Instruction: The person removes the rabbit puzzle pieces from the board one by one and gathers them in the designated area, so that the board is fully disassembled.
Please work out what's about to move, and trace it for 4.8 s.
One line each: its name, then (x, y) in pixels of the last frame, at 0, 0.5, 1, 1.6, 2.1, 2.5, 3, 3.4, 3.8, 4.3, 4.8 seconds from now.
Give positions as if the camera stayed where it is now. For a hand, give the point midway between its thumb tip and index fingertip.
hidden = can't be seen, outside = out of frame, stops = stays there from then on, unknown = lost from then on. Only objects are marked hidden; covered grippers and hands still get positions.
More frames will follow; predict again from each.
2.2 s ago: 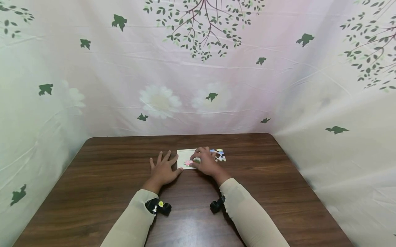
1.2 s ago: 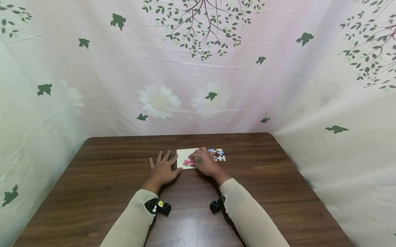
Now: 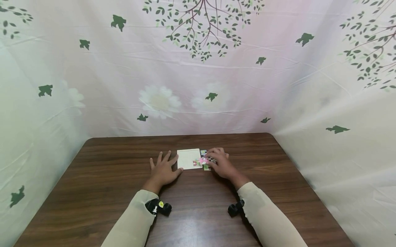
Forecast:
pink jigsaw puzzle piece: (203, 161) (210, 161) (216, 162) (215, 166) stops
right hand: (207, 162) (214, 162) (221, 164) (221, 166) (221, 167) (221, 167) (220, 165) (215, 163) (212, 161) (207, 162) (201, 162)

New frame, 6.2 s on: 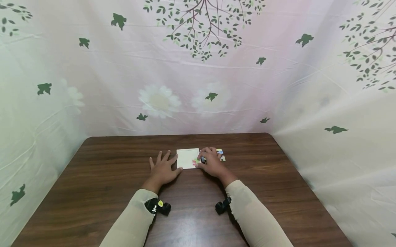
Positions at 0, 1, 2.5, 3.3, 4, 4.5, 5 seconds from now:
green and pink corner puzzle piece: (196, 163) (195, 162) (208, 161) (218, 162) (223, 164) stops
right hand: (199, 164) (198, 163) (210, 162) (221, 163) (230, 165) (230, 167) (230, 169)

